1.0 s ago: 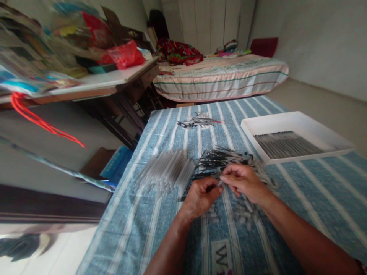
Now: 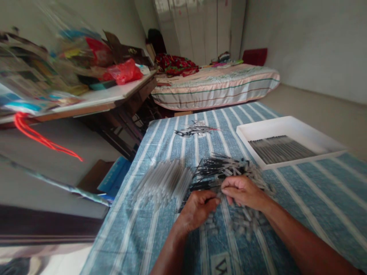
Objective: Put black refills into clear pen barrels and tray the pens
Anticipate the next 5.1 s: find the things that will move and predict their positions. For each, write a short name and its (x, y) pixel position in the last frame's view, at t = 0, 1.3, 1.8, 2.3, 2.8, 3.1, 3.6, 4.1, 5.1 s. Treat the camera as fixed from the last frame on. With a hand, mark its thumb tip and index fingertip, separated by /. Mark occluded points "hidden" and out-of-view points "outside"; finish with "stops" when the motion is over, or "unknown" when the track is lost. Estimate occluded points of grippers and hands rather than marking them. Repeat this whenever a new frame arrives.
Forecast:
clear pen barrel: (217, 196) (216, 187) (214, 189) (206, 191) (195, 186) (196, 188) (195, 187) (194, 188) (205, 192)
black pen refill: hidden hidden hidden hidden hidden hidden hidden (227, 171) (210, 187)
right hand: (221, 190)/(224, 196) (219, 187)/(217, 190) (227, 188)/(220, 187) (227, 189)/(223, 190) (220, 189)/(221, 195) (221, 188)/(221, 192) (225, 182)/(225, 186) (237, 171)/(236, 175) (215, 185)/(214, 188)

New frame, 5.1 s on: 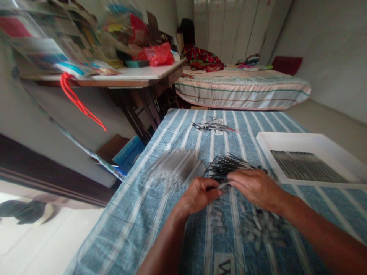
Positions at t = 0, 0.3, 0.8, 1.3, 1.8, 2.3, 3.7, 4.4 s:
clear pen barrel: (220, 186) (221, 186) (223, 187) (224, 190) (224, 190) (224, 191) (227, 193) (224, 186)
left hand: (223, 193)/(222, 198) (225, 192)/(225, 197) (226, 194)/(221, 202) (227, 195)/(224, 205) (227, 195)/(224, 207) (227, 196)/(225, 207) (230, 200)/(225, 207) (227, 190)/(226, 196)
right hand: (233, 182)/(230, 185) (233, 179)/(233, 182) (229, 179)/(228, 183) (228, 182)/(227, 188) (227, 182)/(229, 192) (230, 189)/(228, 190) (233, 188)/(239, 199) (237, 192)/(248, 203)

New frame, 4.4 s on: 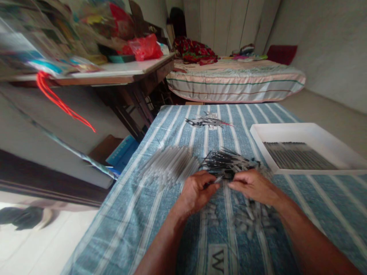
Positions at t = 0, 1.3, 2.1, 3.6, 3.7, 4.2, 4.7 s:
clear pen barrel: (216, 181) (206, 181) (204, 176) (278, 149) (277, 150) hidden hidden
small grey pen cap: hidden (220, 201) (216, 190) hidden hidden hidden hidden
left hand: (219, 185)/(218, 190) (209, 170)/(203, 175) (207, 167)/(204, 171) (217, 177)/(216, 176) (217, 177)/(216, 177) (203, 174)/(206, 177) (196, 178)/(199, 180)
right hand: (228, 186)/(240, 196) (221, 204)/(228, 206) (218, 196)/(223, 200) (275, 155)/(280, 161) (276, 155)/(283, 161) (276, 155)/(285, 164) (251, 173)/(254, 178)

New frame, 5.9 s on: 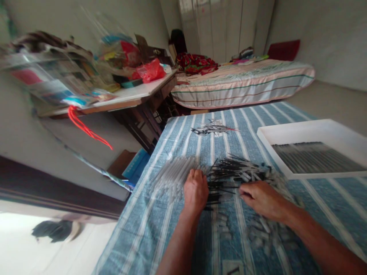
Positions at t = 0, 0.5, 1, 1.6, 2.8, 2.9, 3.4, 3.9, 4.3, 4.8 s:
clear pen barrel: hidden (211, 180) (214, 183) (223, 195) (224, 190) (226, 191) (227, 193) (222, 191) (224, 191) (226, 193)
black pen refill: hidden hidden (251, 183) (241, 194) (235, 191) (237, 191) (237, 191) hidden hidden hidden
left hand: (203, 176)/(205, 179) (214, 183)/(218, 179) (218, 186)/(223, 186) (227, 199)/(232, 201) (227, 196)/(231, 194) (228, 196)/(232, 195) (228, 197)/(232, 196) (226, 196)/(229, 194) (227, 195)/(229, 194) (228, 197)/(232, 196)
right hand: (243, 194)/(246, 203) (259, 181)/(259, 186) (259, 183)/(259, 189) (249, 193)/(250, 197) (243, 196)/(241, 196) (245, 194)/(243, 195) (244, 193)/(243, 194) (251, 188)/(249, 192) (267, 205)/(267, 210) (266, 205)/(270, 212)

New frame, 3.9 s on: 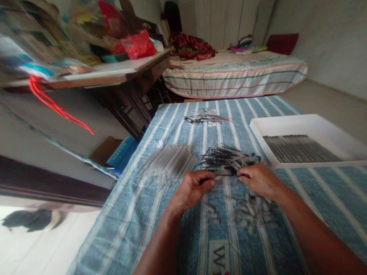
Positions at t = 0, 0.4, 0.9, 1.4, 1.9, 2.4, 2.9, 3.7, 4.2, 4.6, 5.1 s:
clear pen barrel: (212, 179) (213, 179) (216, 182) (222, 185) stops
left hand: (216, 183)/(218, 182) (216, 183)/(219, 182) (217, 185)/(221, 184) (225, 190)/(228, 192) (225, 191)/(229, 194) (225, 191)/(228, 196) (223, 190)/(225, 198) (222, 189)/(225, 195) (223, 190)/(226, 195) (222, 189)/(226, 194) (224, 191)/(227, 191)
right hand: (239, 177)/(237, 180) (253, 192)/(253, 197) (252, 192)/(255, 198) (235, 182)/(236, 186) (232, 184)/(233, 188) (231, 185)/(232, 190) (230, 187)/(228, 186) (230, 182)/(238, 194) (228, 183)/(238, 195) (228, 184)/(233, 191) (228, 179)/(238, 192)

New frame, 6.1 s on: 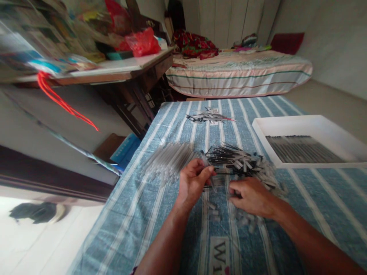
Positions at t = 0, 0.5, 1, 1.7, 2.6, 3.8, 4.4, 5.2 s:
clear pen barrel: (208, 170) (210, 173) (210, 171) (213, 171) (280, 133) (286, 150) hidden hidden
small grey pen cap: hidden (223, 192) (222, 186) (224, 183) hidden hidden hidden hidden
left hand: (214, 167)/(210, 169) (213, 166)/(209, 166) (214, 166)/(210, 166) (215, 166)/(212, 168) (223, 176)/(220, 176) (212, 179)/(211, 183) (192, 171)/(193, 175) (192, 167)/(193, 169)
right hand: (233, 198)/(235, 201) (223, 196)/(230, 196) (223, 192)/(226, 193) (224, 188)/(230, 193) (286, 143)/(286, 144) (282, 149)/(292, 159) (233, 181)/(236, 187) (222, 188)/(223, 193)

